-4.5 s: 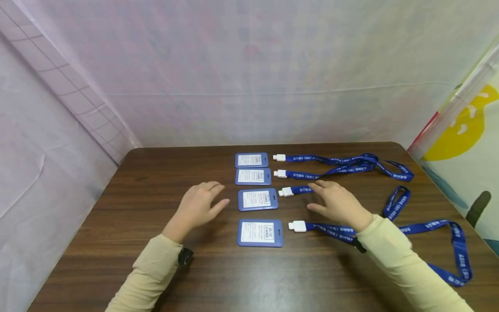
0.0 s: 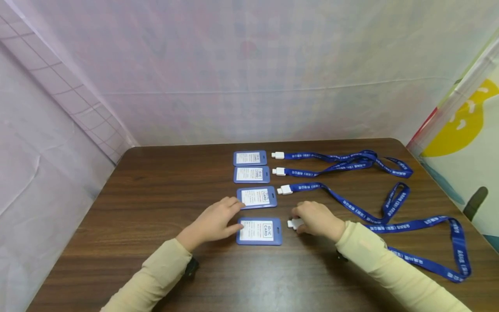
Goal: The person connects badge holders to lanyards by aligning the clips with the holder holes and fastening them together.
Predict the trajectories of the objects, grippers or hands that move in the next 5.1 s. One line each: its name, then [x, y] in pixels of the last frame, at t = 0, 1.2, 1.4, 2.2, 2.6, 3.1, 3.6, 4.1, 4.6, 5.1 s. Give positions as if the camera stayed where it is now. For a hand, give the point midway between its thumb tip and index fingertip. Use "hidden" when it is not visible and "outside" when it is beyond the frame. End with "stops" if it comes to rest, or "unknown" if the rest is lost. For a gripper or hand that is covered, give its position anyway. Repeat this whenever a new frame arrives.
left hand: [242, 216] [248, 231] [248, 230] [248, 230] [248, 230] stops

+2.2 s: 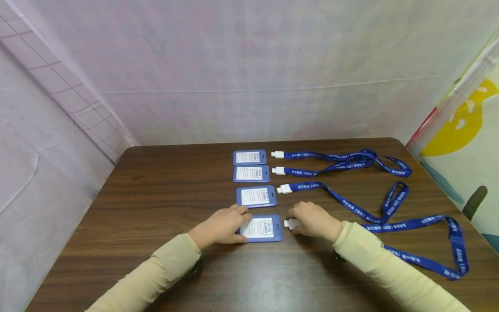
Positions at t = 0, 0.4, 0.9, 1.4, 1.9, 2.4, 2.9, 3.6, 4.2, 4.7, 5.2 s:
right hand: [291, 226] [290, 226] [287, 227] [288, 228] [287, 229] [288, 229] [288, 229] [286, 228] [285, 227] [285, 228] [281, 224]

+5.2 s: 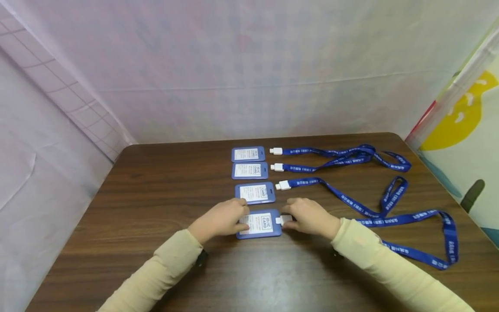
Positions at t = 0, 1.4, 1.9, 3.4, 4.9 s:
left hand: [245, 224] [237, 208] [237, 207] [236, 207] [241, 189]
right hand: [280, 220] [285, 199] [286, 191] [280, 186] [280, 186]

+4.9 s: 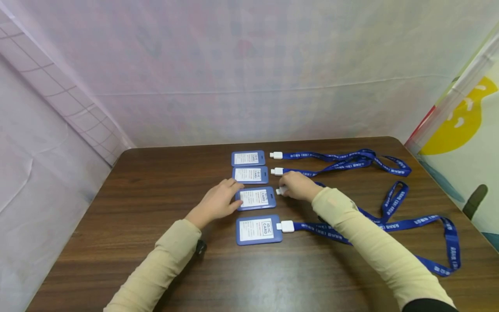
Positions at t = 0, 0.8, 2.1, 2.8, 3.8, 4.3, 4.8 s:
left hand: [241, 194] [246, 199] [245, 201] stops

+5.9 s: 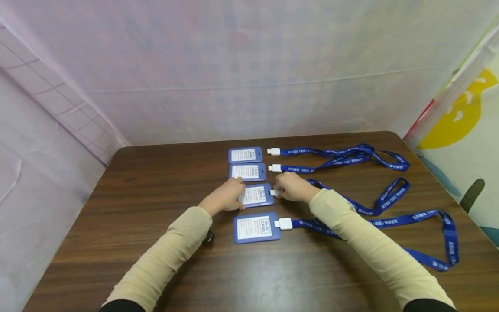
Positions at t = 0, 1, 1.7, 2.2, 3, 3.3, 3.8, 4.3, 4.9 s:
left hand: [241, 202] [242, 200] [242, 199] [236, 190] [231, 190] [230, 190] [231, 188] [231, 187] [232, 181]
right hand: [276, 195] [275, 195] [271, 192] [278, 189] [277, 182] [276, 176] [274, 171] stops

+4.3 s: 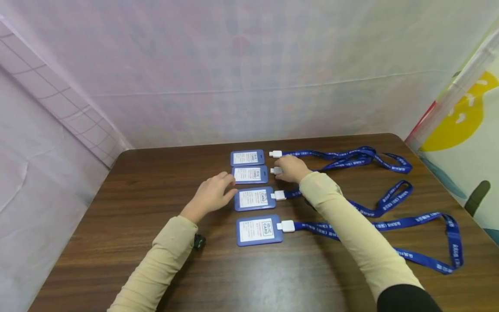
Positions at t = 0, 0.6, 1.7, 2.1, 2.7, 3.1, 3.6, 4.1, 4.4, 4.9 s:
left hand: [233, 189] [234, 184] [242, 171] [241, 179] stops

